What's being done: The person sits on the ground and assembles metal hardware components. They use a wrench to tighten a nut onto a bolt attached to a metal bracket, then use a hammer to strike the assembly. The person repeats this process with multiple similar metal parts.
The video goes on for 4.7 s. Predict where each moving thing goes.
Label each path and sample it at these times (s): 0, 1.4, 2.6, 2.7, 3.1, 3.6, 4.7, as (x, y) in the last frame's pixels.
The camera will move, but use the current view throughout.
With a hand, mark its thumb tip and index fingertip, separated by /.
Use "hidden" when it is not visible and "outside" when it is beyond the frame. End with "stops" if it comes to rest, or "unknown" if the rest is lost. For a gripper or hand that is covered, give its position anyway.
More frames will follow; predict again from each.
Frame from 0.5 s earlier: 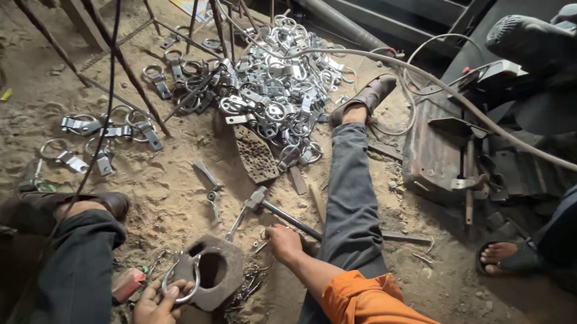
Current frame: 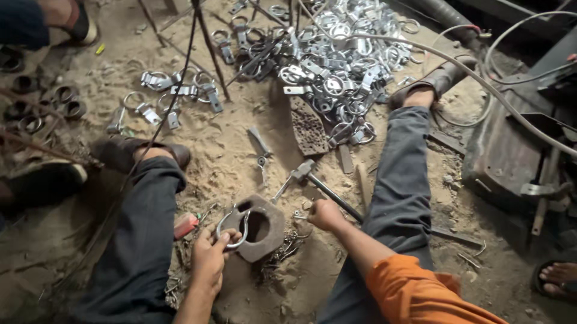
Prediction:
U-shaped steel shackle ring: (233, 230) (234, 233) (250, 236) (258, 243) (267, 255) (270, 254) (263, 235)
small steel pin: (300, 217) hidden (302, 213) (301, 241) (289, 254) (290, 251) (289, 248)
left hand: (227, 232)/(226, 221) (228, 239)/(227, 227) (243, 231)/(249, 223) (247, 230)/(255, 225) (267, 240)/(275, 237) (274, 242)/(279, 247) (267, 223)/(275, 229)
right hand: (307, 214)/(310, 214) (302, 216)/(298, 214) (283, 226)/(284, 223) (283, 245)/(282, 241) (274, 255)/(276, 250) (277, 250)/(277, 245) (278, 218)/(264, 230)

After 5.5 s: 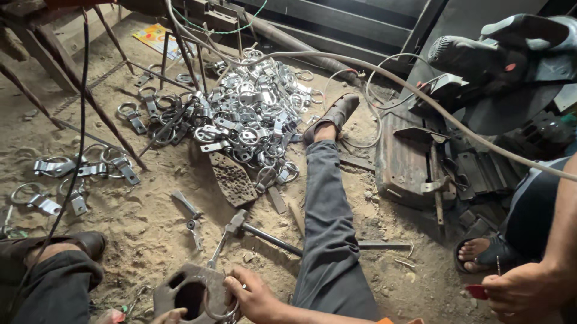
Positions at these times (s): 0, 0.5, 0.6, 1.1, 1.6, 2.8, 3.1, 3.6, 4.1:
U-shaped steel shackle ring: (221, 307) (215, 310) (213, 310) (204, 320) (186, 313) (205, 319) stops
small steel pin: (243, 286) (240, 292) (238, 294) (234, 305) (238, 290) (236, 294) (238, 289) (209, 299) (209, 296)
left hand: (193, 287)/(204, 285) (187, 291)/(198, 285) (188, 292)/(199, 286) (191, 298)/(199, 289) (184, 292)/(196, 293) (194, 297)/(202, 297) (192, 297)/(200, 296) (201, 300)/(207, 300) (201, 302)/(208, 300)
right hand: (227, 280)/(229, 289) (222, 288)/(223, 295) (221, 291)/(221, 296) (213, 306)/(215, 310) (219, 293)/(220, 292) (223, 305)/(216, 293) (223, 299)/(219, 285) (221, 298)/(219, 282) (220, 304)/(216, 283)

